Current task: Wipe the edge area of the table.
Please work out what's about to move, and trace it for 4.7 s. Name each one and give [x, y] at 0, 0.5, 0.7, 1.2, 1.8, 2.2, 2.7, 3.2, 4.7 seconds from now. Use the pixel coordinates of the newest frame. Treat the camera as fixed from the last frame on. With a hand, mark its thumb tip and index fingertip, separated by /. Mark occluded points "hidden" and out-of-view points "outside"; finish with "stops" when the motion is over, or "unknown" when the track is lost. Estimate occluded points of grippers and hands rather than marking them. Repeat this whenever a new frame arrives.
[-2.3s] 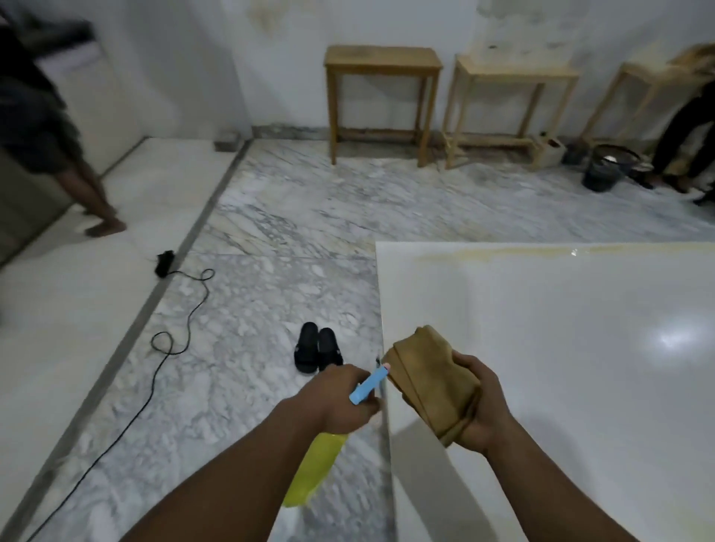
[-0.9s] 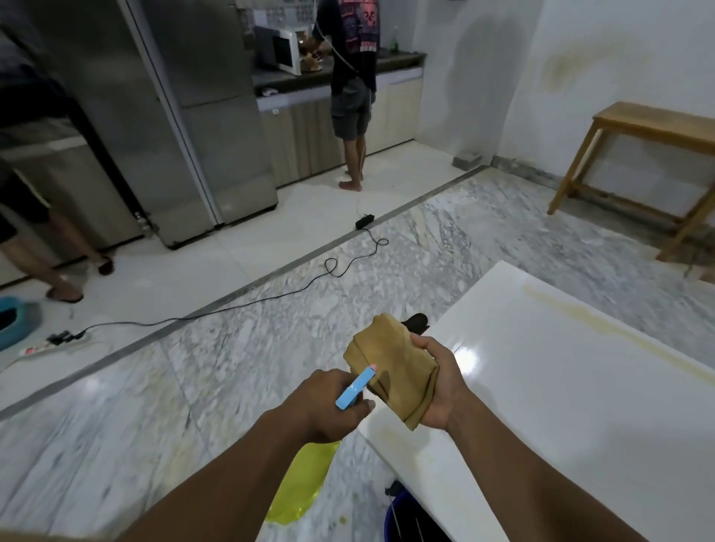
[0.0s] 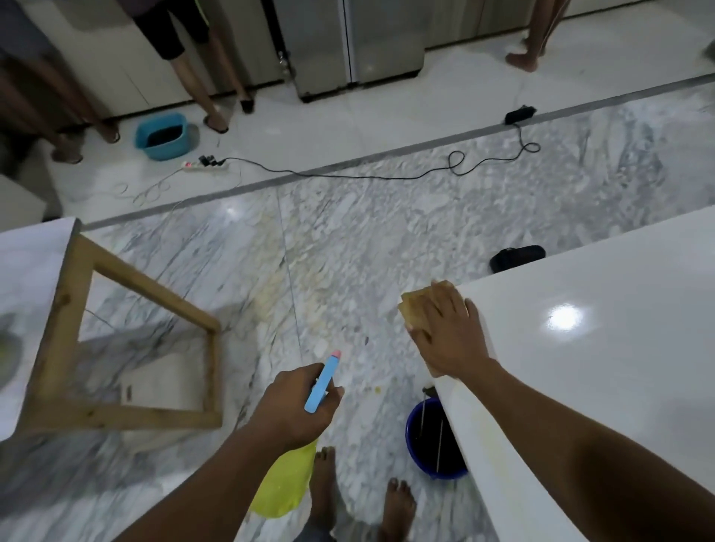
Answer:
yellow spray bottle with blue nozzle: [293, 453] [344, 500] [354, 524] outside outside outside hidden hidden hidden
folded tan cloth: [428, 321] [445, 338] [456, 363] [509, 479] outside outside outside outside hidden
left hand: [339, 386]/[323, 395] [392, 436]/[377, 441] [406, 459]/[390, 462] outside outside outside unknown
right hand: [412, 329]/[422, 305] [422, 345]/[425, 314] [431, 370]/[436, 334] [478, 483]/[483, 434] outside outside outside outside unknown

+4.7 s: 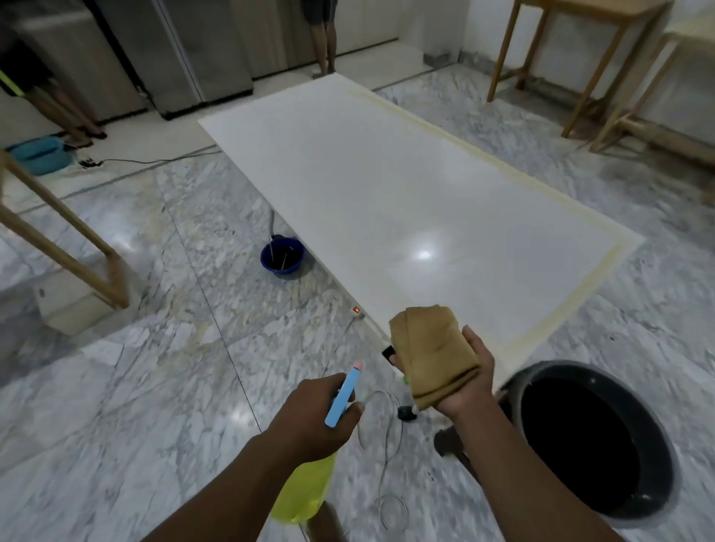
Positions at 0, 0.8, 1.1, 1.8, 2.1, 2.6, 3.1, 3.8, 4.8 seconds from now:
yellow spray bottle with blue nozzle: [313, 458] [178, 244] [153, 192] [138, 156] [144, 156] [144, 166] [172, 188] [200, 248] [320, 422]
folded tan cloth: [433, 354] [257, 205] [235, 147] [198, 121] [206, 126] [212, 133] [241, 164] [291, 218] [416, 357]
left hand: [363, 400]/[347, 403] [218, 209]/[206, 214] [183, 163]/[175, 169] [158, 136]/[153, 145] [163, 137]/[159, 145] [164, 146]/[159, 154] [193, 166]/[187, 172] [229, 220]/[221, 224] [360, 371]/[344, 370]
right hand: [464, 329]/[427, 322] [259, 179]/[247, 198] [233, 124]/[225, 140] [194, 129]/[195, 121] [206, 138]/[201, 128] [214, 146]/[205, 131] [239, 184]/[233, 164] [294, 235]/[282, 219] [419, 380]/[403, 358]

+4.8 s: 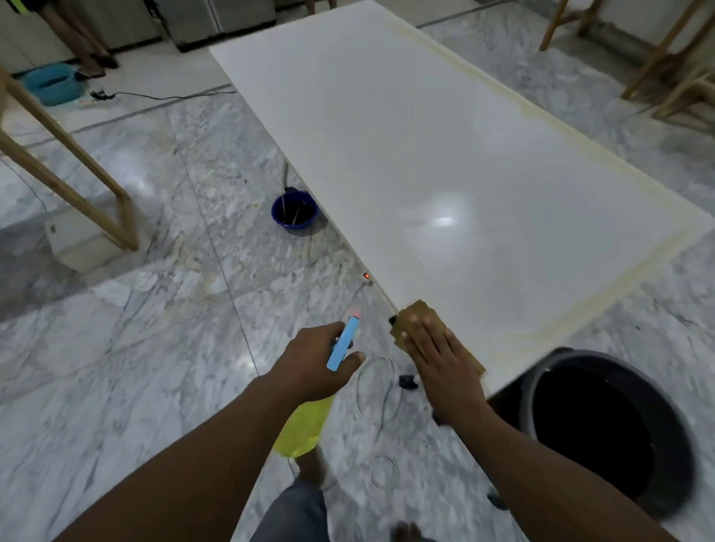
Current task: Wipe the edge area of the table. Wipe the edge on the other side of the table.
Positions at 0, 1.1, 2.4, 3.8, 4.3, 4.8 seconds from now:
yellow spray bottle with blue nozzle: [313, 402] [424, 408] [566, 193] [582, 211] [479, 268] [355, 319]
folded tan cloth: [428, 338] [570, 335] outside [669, 240] [583, 310] [495, 371]
left hand: [363, 350]/[346, 347] [530, 406]/[496, 384] [644, 176]/[619, 173] [644, 201]/[629, 197] [550, 258]/[537, 253] [424, 317]/[413, 309]
right hand: [429, 363]/[414, 336] [637, 319]/[566, 309] outside [654, 225]/[682, 219] [563, 289]/[600, 284] [476, 353]/[511, 346]

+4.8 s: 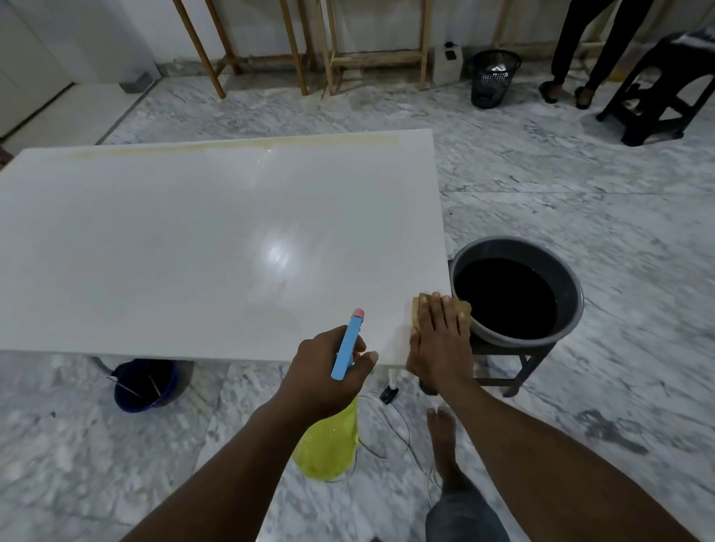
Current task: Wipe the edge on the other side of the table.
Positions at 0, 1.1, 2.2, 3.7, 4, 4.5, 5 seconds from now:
yellow spray bottle with blue nozzle: [332, 416] [382, 325] [399, 161] [314, 470] [250, 466] [267, 334] [316, 280]
folded tan cloth: [439, 326] [464, 253] [420, 142] [446, 438] [404, 346] [368, 227] [388, 194]
left hand: [375, 351]/[361, 354] [438, 284]/[418, 284] [424, 133]/[413, 138] [371, 381]/[350, 395] [305, 368]/[281, 384] [309, 268]/[289, 278] [351, 216]/[333, 224]
right hand: [418, 329]/[428, 300] [484, 218]/[443, 228] [422, 131]/[426, 120] [437, 414]/[428, 400] [433, 287]/[375, 313] [384, 181]/[352, 210] [397, 165]/[370, 186]

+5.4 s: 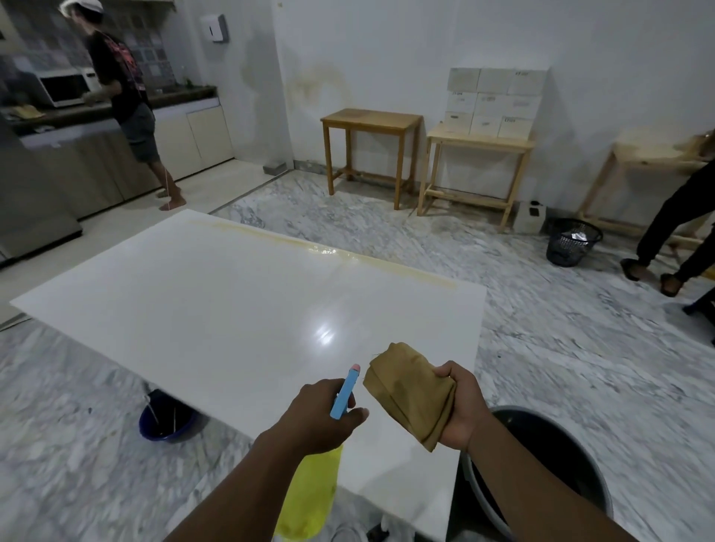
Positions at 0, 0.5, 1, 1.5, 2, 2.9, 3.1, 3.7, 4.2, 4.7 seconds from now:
yellow spray bottle with blue nozzle: [316, 465] outside outside outside [643, 462] [595, 297] [594, 292] [461, 247] [411, 229] [373, 183]
folded tan cloth: [411, 393] [437, 508] [506, 494] outside outside [651, 250] [633, 237] [489, 194] [409, 191] [353, 169]
left hand: [368, 405]/[350, 404] [360, 492]/[340, 491] [428, 482]/[407, 477] [648, 489]/[617, 488] [671, 410]/[646, 409] [593, 264]/[586, 266] [584, 257]/[578, 263] [450, 223]/[442, 228] [399, 211]/[396, 215] [361, 174]/[364, 170]
right hand: [429, 373]/[402, 373] [455, 487]/[426, 488] [531, 471]/[494, 466] outside outside [658, 230]/[637, 242] [635, 218]/[617, 228] [488, 182]/[476, 193] [406, 179]/[401, 191] [349, 158]/[345, 168]

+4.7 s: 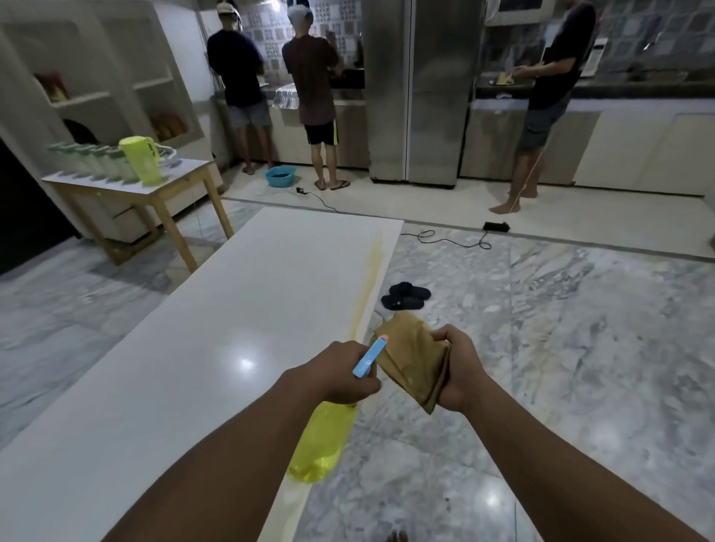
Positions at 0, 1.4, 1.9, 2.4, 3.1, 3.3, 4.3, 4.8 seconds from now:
yellow spray bottle with blue nozzle: [332, 416] [347, 236] [343, 246] [338, 268] [290, 428] [273, 467] outside outside
folded tan cloth: [411, 358] [380, 219] [386, 226] [375, 255] [339, 355] [336, 369] outside outside
left hand: [374, 380]/[363, 381] [358, 223]/[353, 224] [349, 235]/[345, 235] [345, 252]/[339, 254] [298, 382]/[289, 386] [279, 412]/[272, 415] outside outside
right hand: [429, 336]/[401, 340] [378, 221]/[376, 221] [372, 229]/[369, 224] [361, 261]/[353, 255] [322, 367]/[312, 354] [317, 379]/[308, 367] outside/[227, 529] outside

